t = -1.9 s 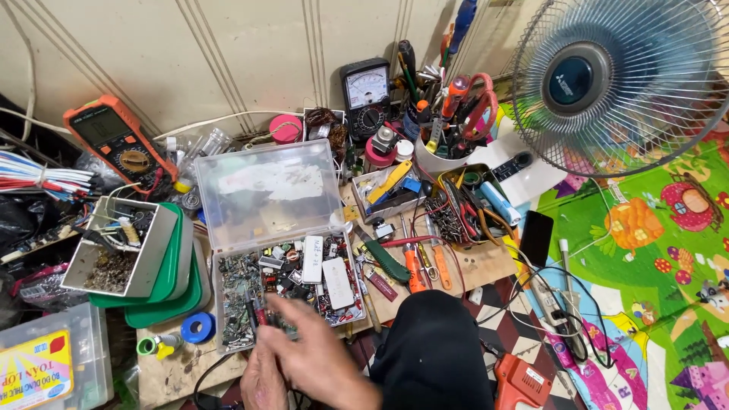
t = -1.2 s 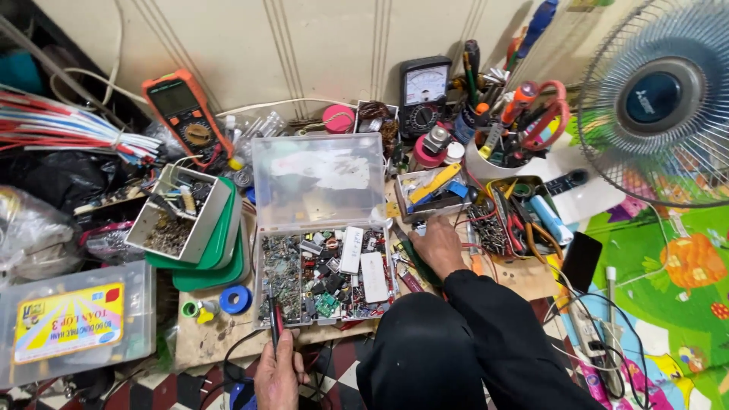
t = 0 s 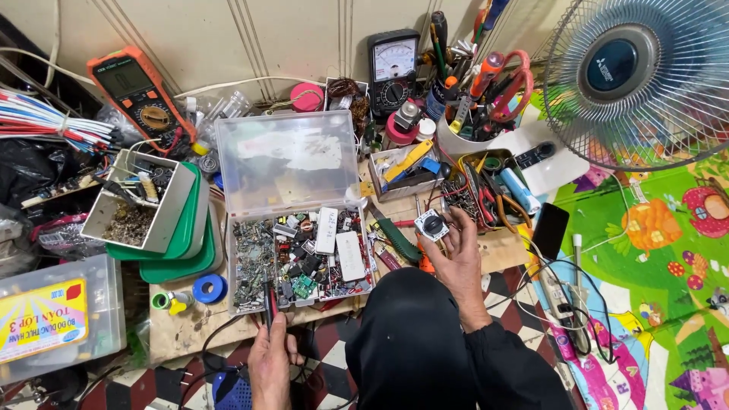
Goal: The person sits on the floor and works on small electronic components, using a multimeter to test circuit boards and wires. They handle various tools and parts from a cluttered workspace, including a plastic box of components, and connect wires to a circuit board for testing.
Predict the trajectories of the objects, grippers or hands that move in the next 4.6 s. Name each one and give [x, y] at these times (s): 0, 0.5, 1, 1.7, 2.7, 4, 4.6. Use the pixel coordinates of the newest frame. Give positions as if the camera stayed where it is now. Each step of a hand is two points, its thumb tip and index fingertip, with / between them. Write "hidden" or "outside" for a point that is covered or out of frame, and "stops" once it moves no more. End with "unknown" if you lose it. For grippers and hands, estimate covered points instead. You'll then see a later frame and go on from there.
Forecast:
red and black multimeter probes: [271, 304] [273, 305] [275, 305] [282, 300] [276, 295] [254, 301] [248, 364]
square metal part with black round knob: [432, 225] [430, 227] [429, 227] [427, 228] [430, 236] [517, 247] hidden
left hand: [279, 317]/[295, 319] [281, 319]/[298, 320] [283, 319]/[299, 321] [295, 306]/[304, 321] [289, 301]/[299, 308] [268, 311]/[273, 302] [260, 371]/[251, 361]
right hand: [421, 245]/[449, 210] [420, 247]/[450, 210] [419, 249]/[444, 215] [420, 249]/[449, 211] [442, 239]/[444, 229] [509, 254]/[533, 249] [242, 383]/[266, 324]

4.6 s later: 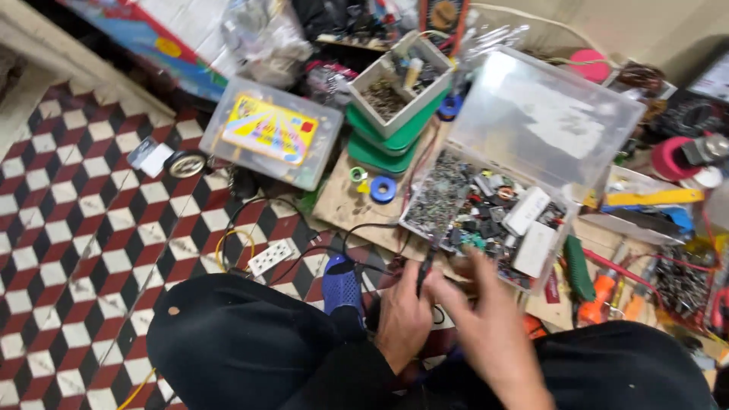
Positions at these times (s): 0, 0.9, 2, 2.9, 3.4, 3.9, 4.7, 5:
red and black multimeter probes: [425, 271] [383, 273] [375, 286] [395, 292] [424, 280] [426, 282] [438, 285] [533, 252]
tiny electronic component: hidden hidden hidden hidden hidden hidden [471, 191] [492, 218]
left hand: [431, 284]/[428, 271] [342, 203]/[336, 197] [340, 199]/[340, 195] [353, 200]/[352, 203] [447, 196]/[442, 194] [461, 180]/[456, 178] [460, 181]/[457, 178] [485, 221]/[485, 215]
right hand: [434, 285]/[462, 254] [385, 288]/[386, 292] [385, 303]/[388, 298] [404, 305]/[409, 306] [430, 300]/[437, 310] [432, 303]/[436, 312] [443, 306]/[440, 307] [506, 250]/[502, 253]

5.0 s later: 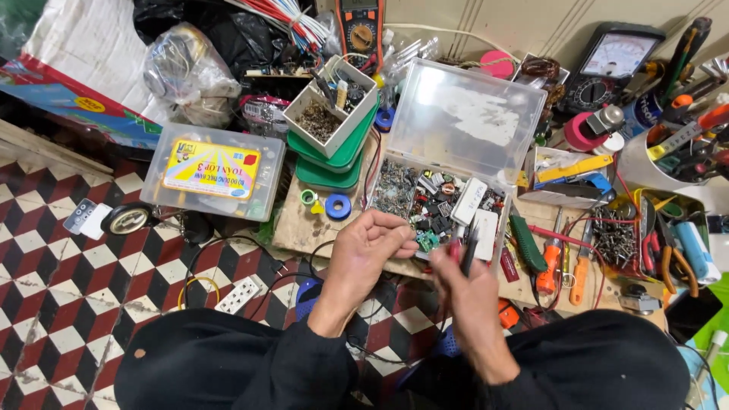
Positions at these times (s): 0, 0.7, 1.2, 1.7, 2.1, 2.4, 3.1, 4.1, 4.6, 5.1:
red and black multimeter probes: [461, 253] [450, 232] [447, 234] [446, 237] [445, 237] [446, 238] [429, 235] [383, 299] hidden hidden
tiny electronic component: [413, 231] [417, 239] [413, 240] [414, 244] [413, 242] [414, 243] [402, 231] [369, 236] hidden hidden
left hand: [407, 235]/[408, 229] [402, 242]/[404, 233] [398, 241]/[403, 235] [401, 247]/[403, 237] [402, 248]/[403, 237] [400, 246]/[402, 236] [387, 242]/[396, 233] [363, 245]/[370, 239] [397, 260]/[405, 258] [399, 262]/[408, 258]
right hand: [437, 256]/[436, 260] [425, 236]/[425, 241] [421, 239]/[422, 240] [419, 241]/[420, 243] [421, 241]/[421, 241] [421, 243]/[421, 242] [407, 241]/[402, 239] [394, 306]/[401, 290] [477, 72]/[490, 73] [436, 242]/[454, 207]

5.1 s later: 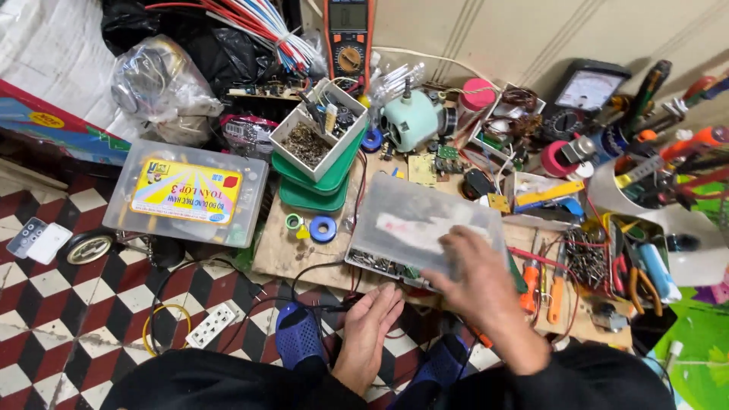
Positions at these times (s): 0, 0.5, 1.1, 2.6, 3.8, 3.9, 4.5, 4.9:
clear plastic component box: [427, 233] [430, 266] [442, 258] [421, 250] [401, 274] [346, 264] [157, 184] [174, 179]
plain white rectangular case: hidden hidden [468, 258] [420, 246] stops
left hand: [386, 294]/[394, 288] [400, 293]/[402, 283] [428, 250]/[425, 239] [364, 266]/[362, 259] [298, 330]/[309, 319] [222, 335]/[237, 320] [71, 196]/[78, 195] [91, 199]/[100, 197]
right hand: [424, 275]/[441, 238] [502, 305]/[505, 300] [459, 276]/[484, 264] [414, 276]/[408, 280] [473, 305]/[468, 285] [416, 336]/[425, 298] [201, 210]/[245, 189] [148, 217]/[153, 188]

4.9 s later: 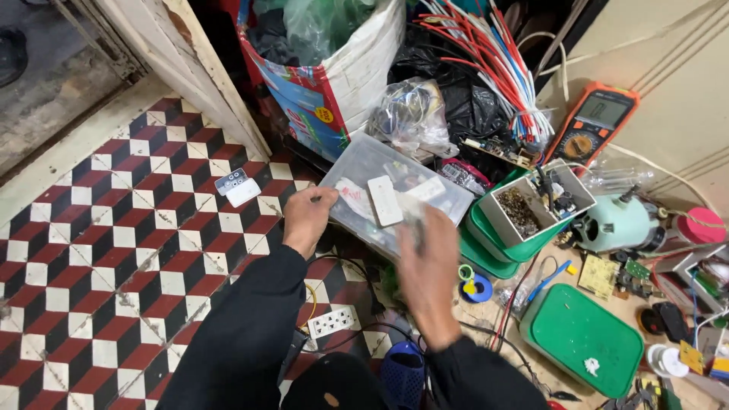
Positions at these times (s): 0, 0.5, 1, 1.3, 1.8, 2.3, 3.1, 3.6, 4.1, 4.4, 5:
plain white rectangular case: [385, 200] [558, 317] [622, 358] [622, 357] [612, 355] [622, 360] stops
left hand: [336, 193]/[334, 192] [515, 288]/[526, 278] [556, 341]/[552, 334] [567, 331]/[566, 326] [570, 329]/[570, 324] [558, 319]/[564, 312] [579, 315]/[576, 319] [494, 291]/[493, 291] [447, 312]/[436, 295] [430, 313]/[419, 291] [407, 309]/[406, 293]
right hand: [399, 230]/[414, 210] [545, 329]/[566, 308] [611, 375]/[633, 359] [613, 371]/[635, 356] [603, 363]/[629, 348] [582, 323]/[580, 314] [587, 325]/[585, 331] [602, 405]/[582, 409] outside outside outside

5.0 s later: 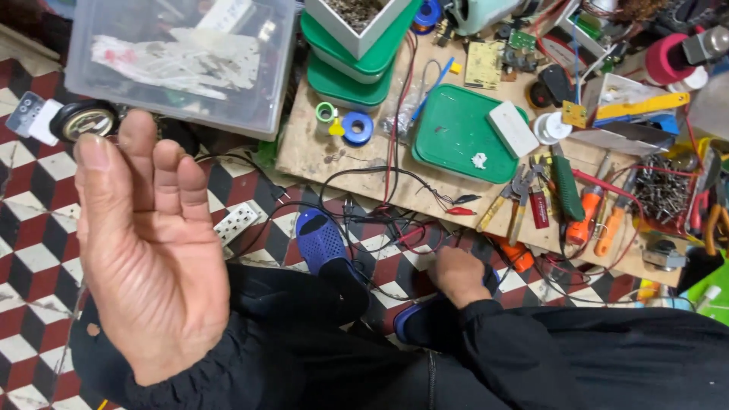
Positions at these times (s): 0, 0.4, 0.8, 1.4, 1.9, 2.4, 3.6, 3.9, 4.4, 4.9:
red and black multimeter probes: [408, 233] [408, 233] [408, 233] [408, 233] [408, 233] [408, 233] [423, 221] [476, 218] [421, 210] [414, 222]
left hand: [93, 164]/[104, 140] [64, 175]/[87, 160] [155, 135]/[166, 125] [237, 113]/[240, 105] [294, 133]/[293, 121] [350, 119]/[354, 116] [378, 201]/[380, 195] [373, 201]/[374, 197] [386, 181]/[384, 180] [403, 181]/[395, 181]
right hand: [435, 265]/[445, 269] [372, 313]/[365, 300] [473, 238]/[468, 236] [584, 184]/[596, 166] [611, 149]/[624, 120] [673, 190]/[660, 190] [492, 221]/[470, 194] [568, 207]/[522, 211] [540, 235]/[511, 269] [442, 231]/[428, 249]

